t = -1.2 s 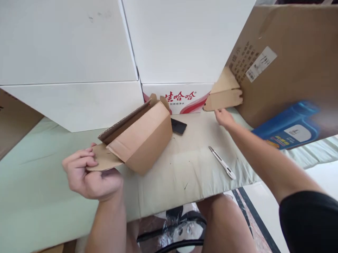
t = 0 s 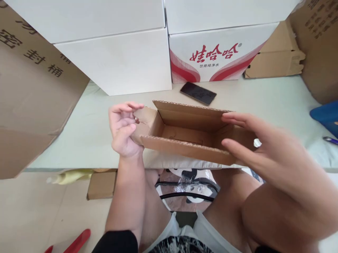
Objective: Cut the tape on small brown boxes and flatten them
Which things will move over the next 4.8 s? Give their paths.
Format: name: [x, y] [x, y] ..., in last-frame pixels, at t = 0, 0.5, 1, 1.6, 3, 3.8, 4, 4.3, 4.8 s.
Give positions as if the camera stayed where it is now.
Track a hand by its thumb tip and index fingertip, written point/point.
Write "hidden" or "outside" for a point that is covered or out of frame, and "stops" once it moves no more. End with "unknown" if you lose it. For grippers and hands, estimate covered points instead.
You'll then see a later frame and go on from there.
small brown cardboard box: [190, 134] [194, 137] [194, 123] [191, 119] [187, 115] [185, 122] [186, 124] [186, 126] [195, 126]
left hand: [138, 126]/[130, 116] [157, 125]/[161, 121] [161, 121]/[163, 103] [167, 126]/[149, 95] [150, 112]/[156, 117] [152, 113]/[157, 119] [158, 117]/[158, 121] [164, 122]/[169, 118] [180, 131]/[183, 125]
right hand: [223, 145]/[218, 121] [216, 153]/[212, 121] [309, 112]/[266, 104] [219, 116]/[232, 94] [222, 129]/[232, 101] [227, 115]/[228, 107] [222, 116]/[218, 105] [210, 119]/[203, 115] unknown

